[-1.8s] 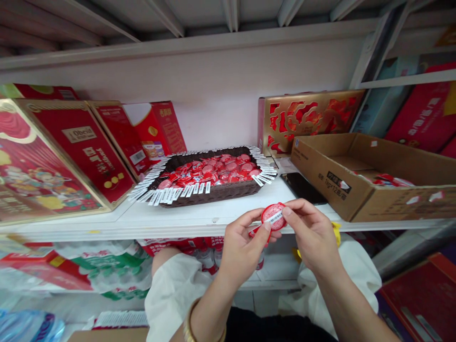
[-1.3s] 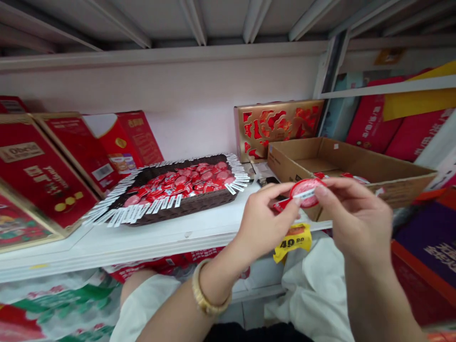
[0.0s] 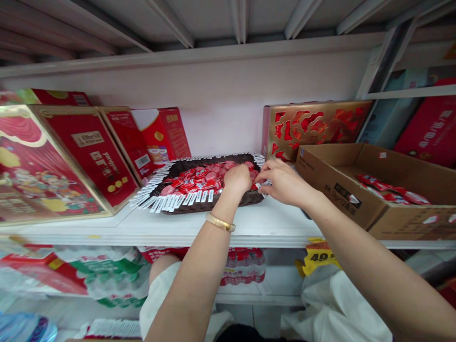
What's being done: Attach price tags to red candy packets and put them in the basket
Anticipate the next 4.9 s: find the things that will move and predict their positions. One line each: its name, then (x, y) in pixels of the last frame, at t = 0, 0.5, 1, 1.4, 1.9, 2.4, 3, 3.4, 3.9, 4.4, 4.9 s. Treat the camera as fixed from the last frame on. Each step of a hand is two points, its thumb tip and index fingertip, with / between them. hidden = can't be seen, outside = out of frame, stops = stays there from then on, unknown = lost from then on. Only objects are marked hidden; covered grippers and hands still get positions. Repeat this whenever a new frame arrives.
red candy packet: hidden hidden (273, 198) (284, 216) (282, 223) (283, 225) (290, 225) (425, 155) hidden hidden hidden
white barcode price tag: (259, 187) (258, 185) (296, 205) (287, 218) (286, 223) (287, 226) (292, 228) (431, 155) hidden hidden hidden
left hand: (250, 178)/(247, 173) (243, 173)/(248, 168) (275, 206)/(275, 191) (290, 225)/(284, 208) (289, 225)/(283, 215) (287, 227)/(283, 218) (295, 230)/(290, 220) (431, 164)/(427, 142) (263, 166)/(265, 158) (262, 182)/(260, 178) (254, 180)/(256, 183)
right hand: (260, 189)/(254, 186) (257, 180)/(257, 184) (309, 197)/(308, 199) (299, 211)/(297, 212) (296, 217)/(304, 200) (300, 218)/(292, 214) (300, 223)/(302, 218) (442, 152)/(444, 145) (302, 191)/(301, 190) (274, 193)/(278, 196) (271, 197)/(273, 192)

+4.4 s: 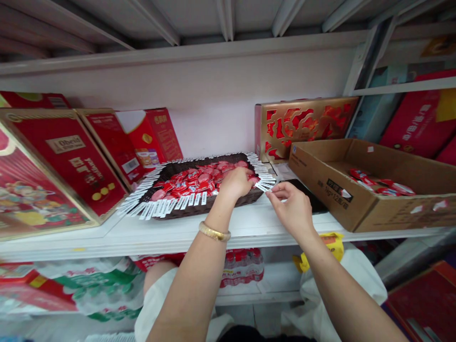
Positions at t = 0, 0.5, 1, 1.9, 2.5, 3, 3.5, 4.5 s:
red candy packet: (253, 177) (248, 179) (261, 196) (277, 219) (280, 223) (284, 224) (404, 148) hidden
white barcode price tag: (262, 188) (260, 192) (290, 206) (281, 220) (283, 225) (286, 227) (405, 150) hidden
left hand: (256, 181)/(253, 178) (248, 180)/(250, 183) (262, 195)/(262, 183) (282, 221)/(279, 206) (285, 224)/(283, 209) (291, 225)/(286, 209) (399, 151)/(391, 144) (235, 183)/(236, 178)
right hand: (268, 192)/(272, 195) (265, 196)/(267, 192) (300, 208)/(297, 205) (291, 219)/(289, 205) (291, 218)/(287, 212) (294, 220)/(292, 213) (418, 142)/(412, 140) (271, 187)/(270, 186)

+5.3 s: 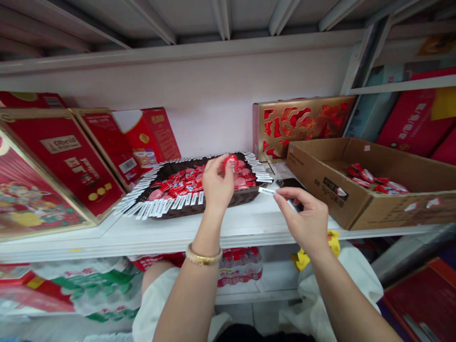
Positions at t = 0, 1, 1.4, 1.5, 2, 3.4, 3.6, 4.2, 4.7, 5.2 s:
red candy packet: (229, 165) (267, 224) (268, 219) (268, 219) (272, 221) hidden hidden hidden hidden hidden
white barcode price tag: (267, 191) (272, 223) (272, 219) (271, 219) (276, 220) hidden hidden hidden hidden hidden
white barcode price tag: hidden hidden hidden hidden hidden hidden hidden (255, 205) (260, 209) (271, 217)
left hand: (229, 166)/(231, 158) (271, 214)/(279, 217) (280, 220)/(282, 212) (280, 220)/(282, 213) (279, 221)/(280, 212) (254, 192)/(256, 183) (253, 195)/(256, 188) (228, 210)/(235, 206) (226, 203)/(228, 211) (224, 182)/(221, 196)
right hand: (277, 195)/(276, 196) (281, 218)/(279, 221) (280, 216)/(280, 206) (283, 213)/(288, 197) (284, 213)/(281, 213) (312, 187)/(308, 186) (285, 191)/(284, 188) (262, 211)/(261, 211) (272, 215)/(270, 217) (282, 219)/(283, 210)

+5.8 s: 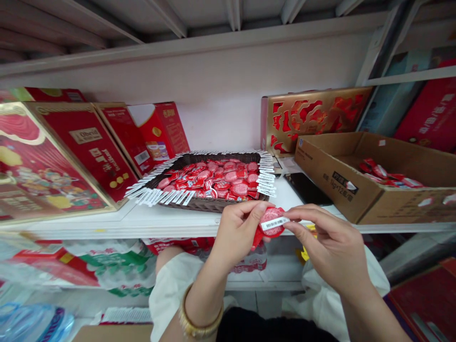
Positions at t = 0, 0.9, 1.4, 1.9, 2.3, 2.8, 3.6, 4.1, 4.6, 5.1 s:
red candy packet: (271, 222) (282, 221) (313, 216) hidden hidden hidden hidden hidden hidden hidden
red candy packet: hidden hidden hidden hidden hidden hidden (260, 205) (262, 211) (266, 213) (270, 213)
white barcode price tag: (274, 223) (286, 220) (319, 216) hidden hidden hidden hidden hidden hidden hidden
white barcode price tag: hidden hidden hidden hidden (266, 192) (264, 193) (272, 206) (269, 212) (271, 214) (275, 215)
left hand: (270, 204)/(277, 211) (280, 222)/(286, 211) (313, 214)/(319, 205) (283, 144)/(285, 130) (231, 178)/(238, 170) (236, 179)/(240, 173) (253, 195)/(260, 199) (267, 208)/(267, 205) (266, 207)/(268, 204) (272, 209)/(272, 204)
right hand: (286, 222)/(283, 221) (297, 213)/(291, 211) (319, 216)/(325, 204) (434, 143)/outside (287, 191)/(284, 190) (272, 196)/(271, 196) (283, 217)/(280, 212) (279, 216)/(275, 212) (282, 212)/(279, 211) (286, 213)/(283, 211)

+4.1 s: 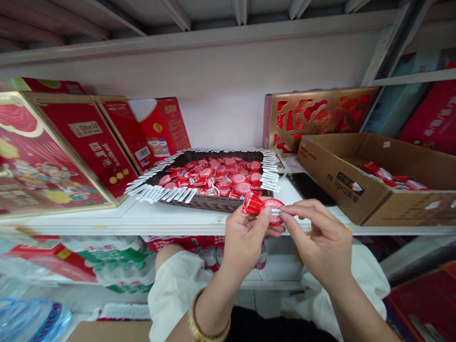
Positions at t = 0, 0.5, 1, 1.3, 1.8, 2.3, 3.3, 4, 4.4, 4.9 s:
red candy packet: (268, 210) (272, 213) (276, 213) (292, 213) (444, 159) hidden hidden hidden hidden hidden
red candy packet: hidden hidden hidden hidden hidden hidden hidden hidden (229, 194) (223, 185)
white barcode price tag: (275, 212) (277, 214) (281, 215) (301, 216) (449, 161) hidden hidden hidden hidden hidden
white barcode price tag: hidden hidden hidden hidden hidden hidden (264, 193) (261, 202) (267, 214) (285, 213)
left hand: (273, 208)/(272, 205) (272, 206)/(273, 203) (279, 209)/(277, 203) (296, 212)/(293, 206) (405, 185)/(406, 156) (257, 196)/(256, 207) (251, 203)/(249, 215) (225, 197)/(225, 210) (229, 199)/(230, 195) (234, 186)/(227, 169)
right hand: (284, 216)/(281, 212) (288, 211)/(284, 210) (292, 213)/(288, 211) (306, 217)/(303, 209) unknown

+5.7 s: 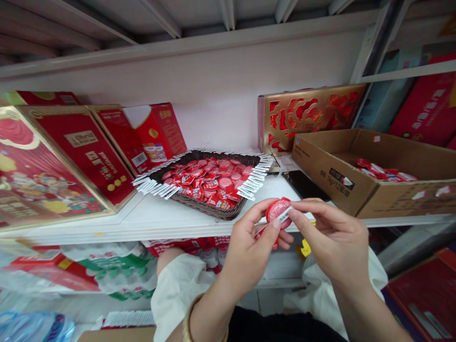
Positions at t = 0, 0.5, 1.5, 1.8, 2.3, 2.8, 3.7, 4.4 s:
red candy packet: (278, 215) (283, 221) (347, 190) (402, 163) hidden hidden hidden hidden
white barcode price tag: (284, 216) (284, 221) (348, 192) (404, 161) hidden hidden hidden hidden
white barcode price tag: hidden hidden hidden hidden (246, 195) (244, 196) (266, 213) (270, 217)
left hand: (284, 218)/(283, 203) (286, 222)/(285, 205) (338, 199)/(331, 185) (391, 175)/(376, 141) (227, 184)/(229, 177) (236, 197)/(238, 191) (256, 217)/(263, 201) (271, 215)/(272, 205)
right hand: (290, 213)/(288, 209) (293, 212)/(289, 208) (362, 181)/(366, 178) (417, 132)/outside (274, 197)/(273, 199) (253, 203)/(253, 202) (283, 216)/(278, 216) (285, 219)/(278, 219)

